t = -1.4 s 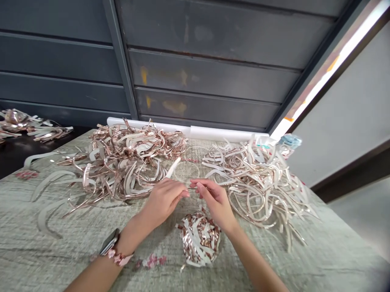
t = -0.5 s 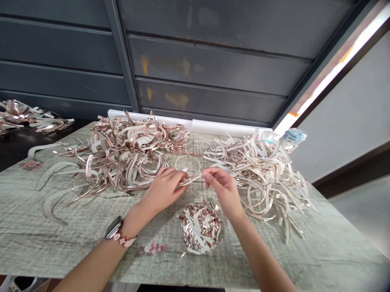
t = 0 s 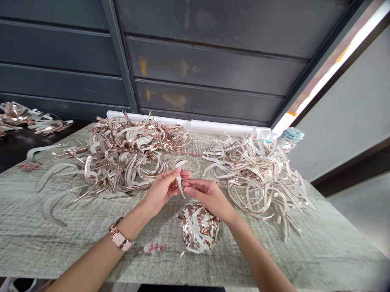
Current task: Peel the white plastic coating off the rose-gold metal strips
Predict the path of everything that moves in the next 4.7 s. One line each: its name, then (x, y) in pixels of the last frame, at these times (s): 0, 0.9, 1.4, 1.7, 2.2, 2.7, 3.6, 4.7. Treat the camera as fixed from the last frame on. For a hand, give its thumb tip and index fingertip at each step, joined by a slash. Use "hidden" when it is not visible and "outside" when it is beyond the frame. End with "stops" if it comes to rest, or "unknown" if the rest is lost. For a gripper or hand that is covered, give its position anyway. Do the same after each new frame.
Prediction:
rose-gold strip with white coating: (179, 177) (201, 174) (198, 166) (198, 167) (197, 166) (197, 166) (201, 164) (192, 168)
left hand: (182, 166)/(188, 173) (189, 190)/(194, 191) (185, 185)/(187, 183) (186, 185)/(179, 180) (173, 167)/(162, 163) (186, 183)/(187, 177) (193, 210)/(198, 213) (187, 176)/(190, 173)
right hand: (185, 190)/(181, 183) (198, 176)/(202, 179) (191, 185)/(186, 176) (190, 186)/(185, 182) (190, 185)/(186, 175) (189, 185)/(185, 178) (195, 181)/(191, 170) (189, 190)/(181, 180)

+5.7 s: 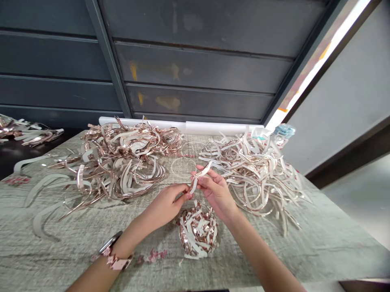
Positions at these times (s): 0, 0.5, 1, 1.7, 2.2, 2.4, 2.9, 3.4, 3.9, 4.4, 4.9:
rose-gold strip with white coating: (200, 174) (201, 175) (197, 172) (205, 181) (204, 182) (205, 183) (206, 182) (205, 182) (203, 180) stops
left hand: (190, 193)/(191, 199) (191, 193)/(189, 202) (184, 187)/(186, 192) (181, 185)/(185, 180) (181, 188)/(184, 187) (182, 189)/(184, 188) (183, 186)/(186, 188) (183, 188)/(185, 188) (181, 187)/(177, 190) (178, 185)/(174, 194) (176, 184)/(168, 194)
right hand: (199, 177)/(197, 167) (200, 175)/(200, 169) (206, 168)/(202, 167) (192, 183)/(188, 185) (192, 187)/(190, 193) (192, 187)/(190, 192) (191, 186)/(189, 194) (191, 185)/(186, 190) (191, 183)/(186, 187) (193, 182)/(187, 184) (197, 179)/(194, 182)

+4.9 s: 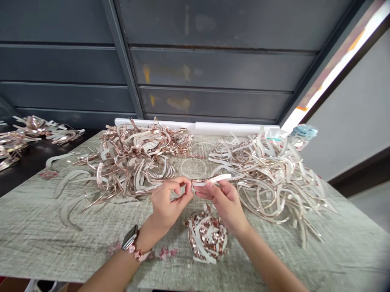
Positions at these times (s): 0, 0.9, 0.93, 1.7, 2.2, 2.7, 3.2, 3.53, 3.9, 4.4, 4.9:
left hand: (187, 185)/(179, 194) (192, 183)/(193, 180) (192, 184)/(194, 180) (191, 186)/(191, 185) (191, 182)/(188, 183) (190, 186)/(189, 179) (185, 180)/(178, 184) (191, 182)/(187, 177) (191, 184)/(191, 188) (191, 183)/(189, 187) (191, 185)/(190, 192)

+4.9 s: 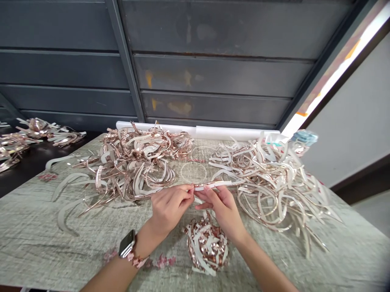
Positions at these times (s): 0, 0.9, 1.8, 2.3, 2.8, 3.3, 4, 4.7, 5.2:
rose-gold strip with white coating: (214, 185) (258, 166) hidden hidden hidden hidden hidden hidden hidden
rose-gold strip with white coating: hidden hidden hidden hidden hidden (217, 154) (223, 185) (233, 188) (217, 170)
left hand: (190, 190)/(189, 197) (205, 222)/(219, 216) (213, 219)/(220, 227) (212, 213)/(219, 219) (170, 176)/(170, 177) (211, 168)/(218, 170) (190, 150)/(200, 140) (197, 161)/(199, 162) (197, 154)/(182, 180)
right hand: (204, 184)/(202, 188) (257, 165)/(249, 162) unknown

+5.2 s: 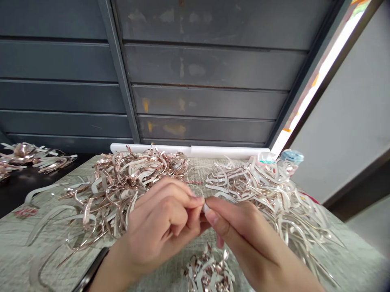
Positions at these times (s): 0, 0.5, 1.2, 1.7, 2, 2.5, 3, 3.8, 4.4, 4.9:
rose-gold strip with white coating: (213, 219) (239, 252) (232, 257) (233, 269) (232, 258) (208, 213) (195, 199) (200, 195) (215, 193) (204, 204)
left hand: (193, 200)/(180, 238) (200, 203)/(188, 241) (196, 200)/(208, 203) (194, 201)/(175, 242) (191, 196)/(172, 231) (204, 208)/(195, 219) (182, 201)/(182, 220) (184, 219)/(185, 237) (197, 228)/(196, 254) (160, 213)/(170, 240)
right hand: (206, 208)/(209, 244) (212, 207)/(206, 238) (214, 208)/(207, 237) (207, 221)/(203, 242) (208, 217)/(203, 240) (211, 216)/(211, 242) (191, 202)/(181, 196) (186, 226)/(172, 190) (201, 208)/(174, 190) (207, 183)/(183, 182)

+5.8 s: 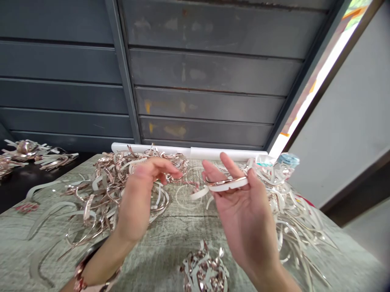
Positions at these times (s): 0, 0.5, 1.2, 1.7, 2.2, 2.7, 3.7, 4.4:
rose-gold strip with white coating: (227, 183) (235, 194) (221, 192) (258, 179) (237, 176) (229, 178) (227, 196) (279, 173)
white plastic coating piece: (200, 194) (217, 201) (206, 199) (216, 199) (206, 203) (205, 201) (205, 214) hidden
left hand: (149, 169)/(177, 176) (204, 197)/(203, 214) (194, 197)/(209, 192) (195, 200)/(203, 170) (145, 167)/(179, 168) (209, 203)/(198, 216) (195, 215)/(177, 230) (220, 257)/(225, 263)
right hand: (248, 169)/(220, 159) (209, 198)/(187, 165) (232, 168)/(199, 164) (296, 153)/(264, 130) (261, 153)/(234, 134) (204, 209)/(188, 164) (229, 170)/(197, 171) (301, 146)/(262, 144)

